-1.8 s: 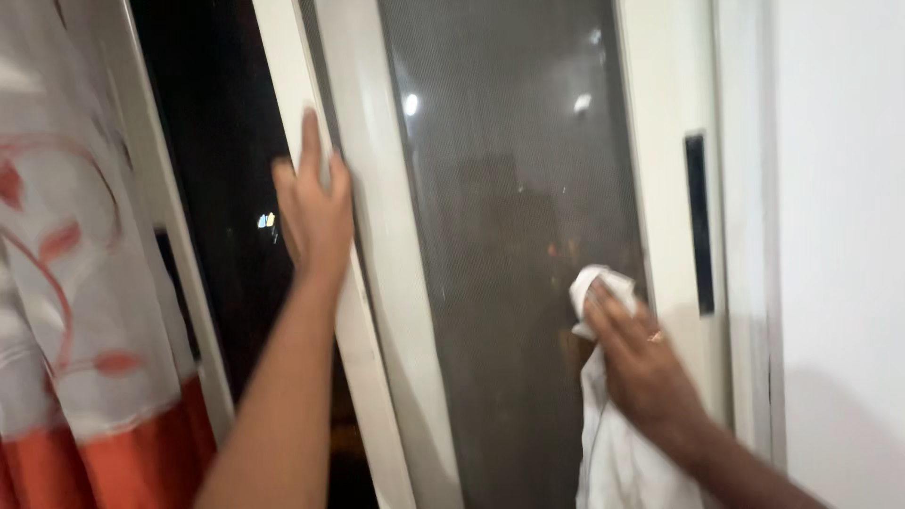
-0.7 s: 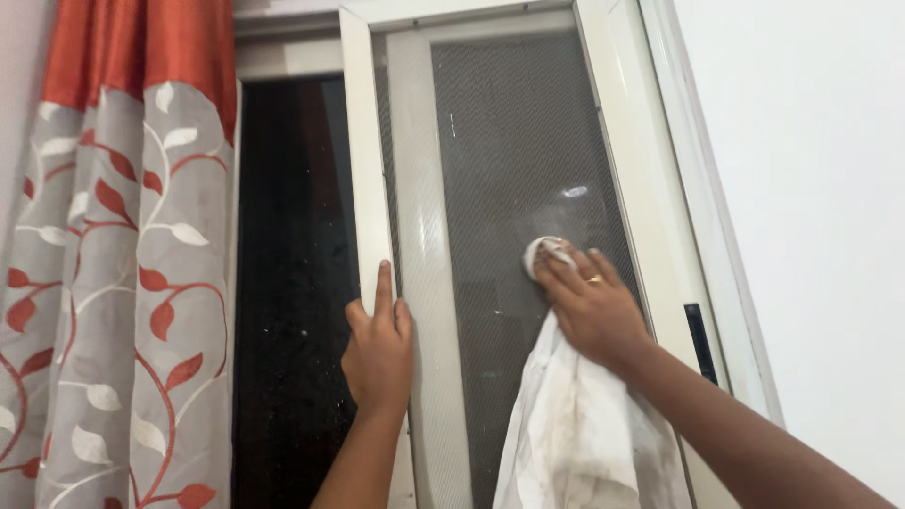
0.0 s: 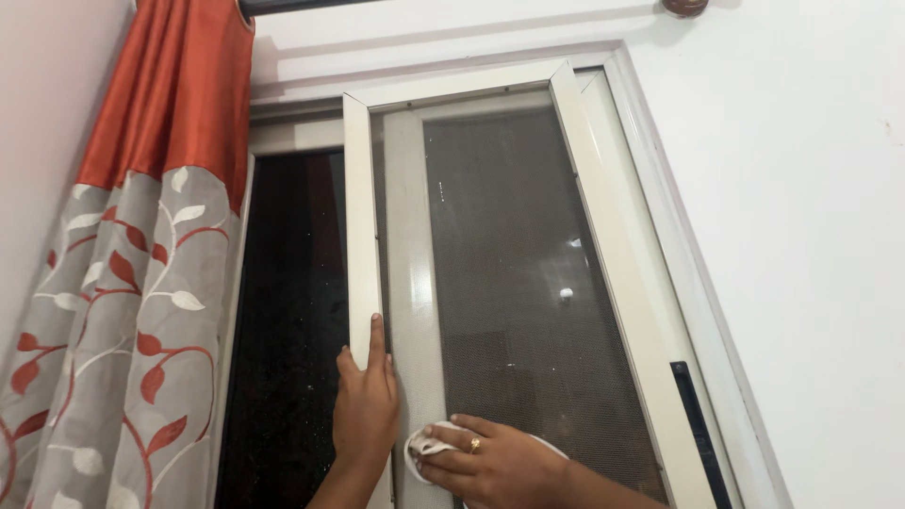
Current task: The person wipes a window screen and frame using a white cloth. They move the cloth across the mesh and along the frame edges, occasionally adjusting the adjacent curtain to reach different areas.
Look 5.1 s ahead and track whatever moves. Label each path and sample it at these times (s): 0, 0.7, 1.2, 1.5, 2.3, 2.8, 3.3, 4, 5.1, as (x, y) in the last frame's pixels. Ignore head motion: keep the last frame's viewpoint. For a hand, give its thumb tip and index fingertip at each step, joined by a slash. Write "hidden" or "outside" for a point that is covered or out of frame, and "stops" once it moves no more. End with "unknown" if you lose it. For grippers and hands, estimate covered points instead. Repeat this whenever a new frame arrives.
white cloth: (445, 447) (500, 492) outside outside outside outside outside outside outside
sliding mesh window screen with cream frame: (502, 361) (502, 361) (502, 361) (530, 412) (558, 425) (560, 451) stops
left hand: (390, 356)/(375, 315) (398, 356)/(385, 313) (414, 449)/(371, 397) (412, 496)/(363, 428) (404, 494)/(354, 430) (408, 498)/(365, 434) (410, 498)/(368, 440) (432, 492)/(384, 440) (427, 500)/(379, 453)
right hand: (461, 491)/(425, 454) (463, 391)/(464, 343) outside outside outside outside outside/(549, 467) outside outside

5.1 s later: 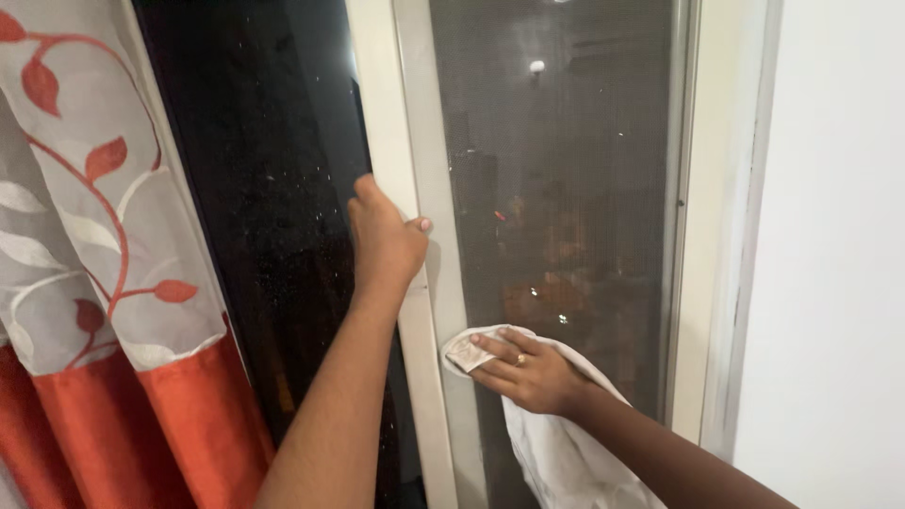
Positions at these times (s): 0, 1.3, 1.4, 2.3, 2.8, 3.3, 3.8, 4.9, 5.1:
white cloth: (559, 427) (600, 396) (599, 397) (559, 437) (560, 449) (558, 443) (497, 449) (268, 488) (282, 473)
orange and gray leaf-patterned curtain: (102, 262) (102, 262) (102, 262) (106, 455) (32, 484) (13, 483) outside outside outside
left hand: (426, 223)/(373, 184) (416, 225)/(367, 185) (417, 224)/(367, 184) (274, 375)/(259, 296) (169, 482)/(110, 365) (95, 462)/(92, 361) (159, 463)/(89, 345) (152, 440)/(94, 335) (154, 436)/(88, 332)
right hand: (496, 380)/(479, 373) (538, 313)/(517, 297) (544, 306)/(531, 289) (511, 342)/(496, 315) (508, 344)/(493, 320) (514, 337)/(496, 315) (454, 328)/(437, 315) (201, 391)/(163, 357) (210, 383)/(152, 350)

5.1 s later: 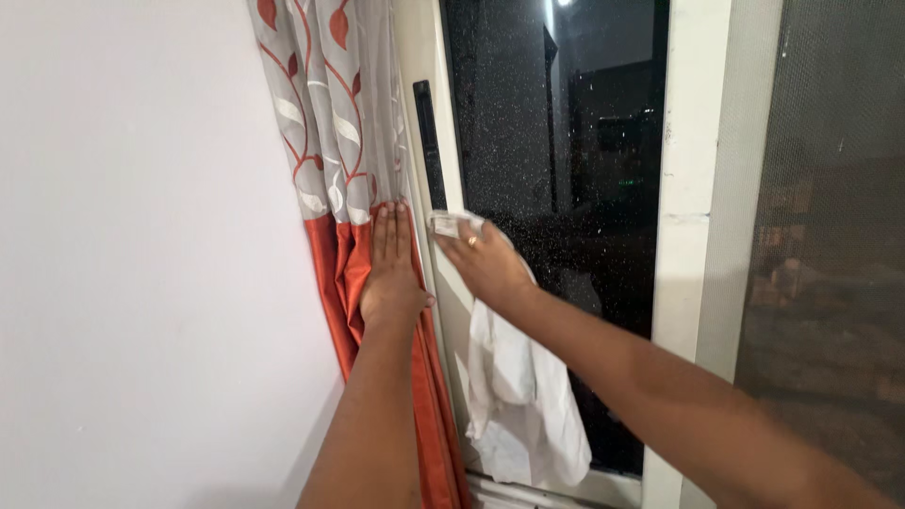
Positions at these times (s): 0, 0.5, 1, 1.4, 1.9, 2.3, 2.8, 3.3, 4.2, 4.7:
white cloth: (516, 361) (542, 320) (507, 307) (494, 294) (499, 273) (493, 285) (497, 247) (487, 266) (523, 349) (513, 297)
orange and gray leaf-patterned curtain: (359, 226) (360, 219) (352, 233) (352, 194) (339, 173) (340, 154) (329, 138) (332, 148) (350, 170) (349, 192)
left hand: (429, 299)/(402, 207) (429, 293)/(401, 198) (404, 259)/(396, 200) (406, 242)/(399, 181) (408, 237)/(388, 180) (411, 237)/(391, 180) (413, 241)/(392, 187) (408, 249)/(394, 187) (416, 235)/(396, 179) (420, 237)/(397, 180)
right hand: (468, 270)/(433, 232) (477, 198)/(438, 165) (450, 172)/(422, 134) (452, 168)/(424, 125) (451, 130)/(415, 101) (447, 192)/(429, 157) (443, 114)/(418, 76) (432, 160)/(416, 122) (477, 307)/(450, 271) (510, 167)/(476, 130)

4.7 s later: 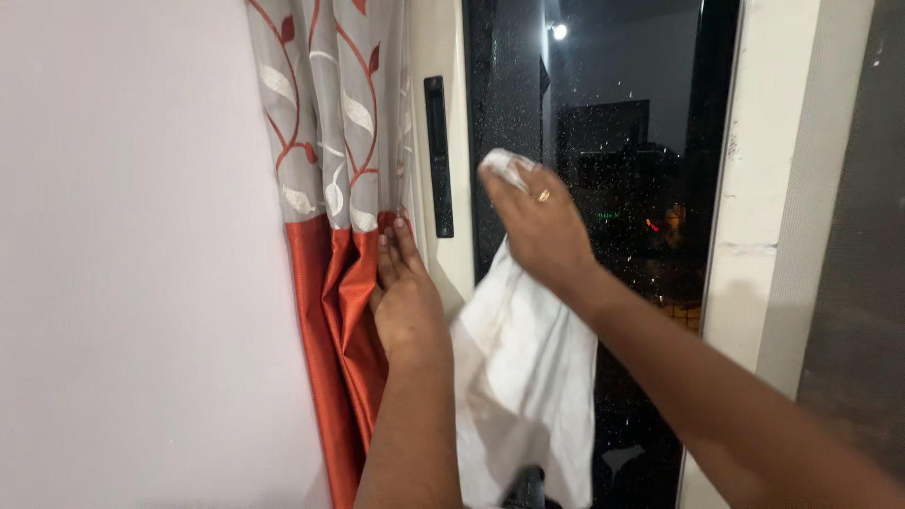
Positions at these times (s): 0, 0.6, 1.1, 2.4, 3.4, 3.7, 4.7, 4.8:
white cloth: (526, 353) (536, 473) (527, 382) (606, 475) outside outside outside outside
orange and gray leaf-patterned curtain: (346, 233) (344, 245) (339, 256) (344, 263) (370, 358) (376, 368) (393, 414) (394, 420)
left hand: (417, 285)/(394, 222) (415, 297)/(393, 229) (413, 292)/(390, 232) (409, 312)/(390, 248) (437, 385)/(408, 298) (445, 451)/(428, 353) (464, 458)/(447, 367) (462, 457)/(447, 366)
right hand: (518, 211)/(485, 172) (517, 407)/(484, 372) (522, 246)/(519, 220) (612, 383)/(642, 345) (478, 474)/(455, 448) (481, 494)/(464, 469) outside outside

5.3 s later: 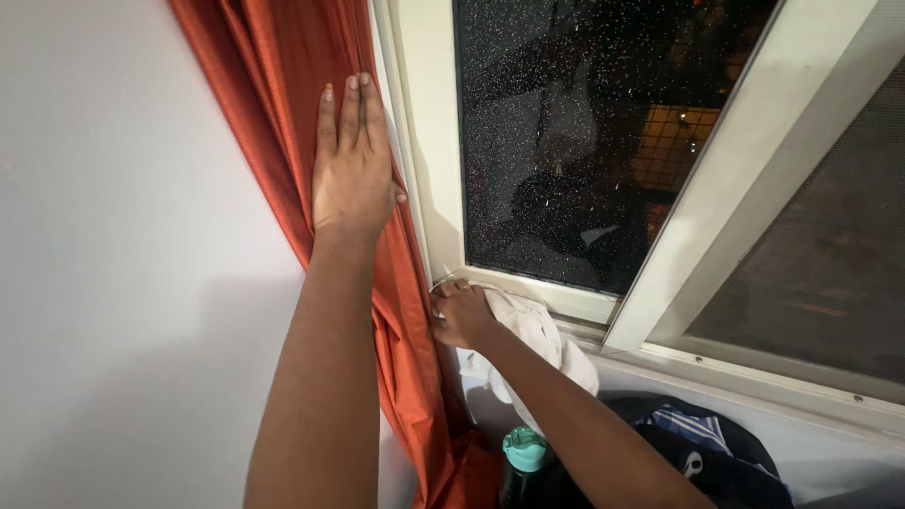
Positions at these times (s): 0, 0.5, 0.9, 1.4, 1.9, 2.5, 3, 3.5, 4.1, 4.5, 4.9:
white cloth: (526, 346) (539, 352) (502, 364) (533, 375) (512, 356) (503, 361) (507, 373) (575, 356) outside (834, 418) outside
orange and gray leaf-patterned curtain: (318, 156) (315, 152) (328, 169) (324, 161) (328, 172) (332, 168) (324, 161) (300, 112) hidden hidden hidden
sliding mesh window screen with cream frame: (792, 205) (792, 205) (792, 205) (792, 205) (792, 205) (792, 205) (792, 205) (792, 205) (792, 205) (792, 205) outside
left hand: (400, 191)/(372, 86) (405, 195)/(374, 91) (404, 190)/(377, 86) (401, 192)/(372, 93) (402, 197)/(377, 102) (407, 188)/(382, 91) (405, 187)/(375, 88) (390, 200)/(355, 116) (651, 214)/(575, 168) (655, 210)/(600, 182) (649, 207)/(598, 171)
right hand: (439, 334)/(438, 309) (448, 344)/(457, 311) (455, 343)/(448, 306) (546, 349)/(512, 317) (489, 316)/(481, 276) (478, 341)/(461, 305) (524, 347)/(506, 313) (610, 342)/(579, 308) outside (872, 276)/(893, 203) outside

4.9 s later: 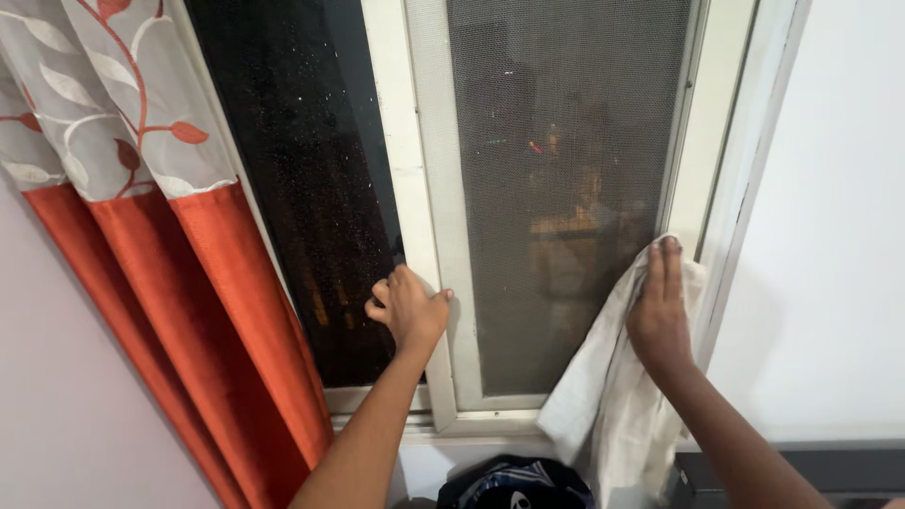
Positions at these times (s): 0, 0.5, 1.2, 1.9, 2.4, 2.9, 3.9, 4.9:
white cloth: (629, 389) (623, 396) (503, 296) (591, 63) outside outside outside outside
sliding mesh window screen with cream frame: (559, 170) (431, 177) (332, 49) outside stops
left hand: (450, 297)/(414, 282) (356, 277)/(302, 257) (514, 81)/outside (496, 61)/outside outside outside outside outside
right hand: (655, 288)/(663, 247) (598, 288)/(590, 243) (515, 254)/(498, 218) outside outside outside outside outside

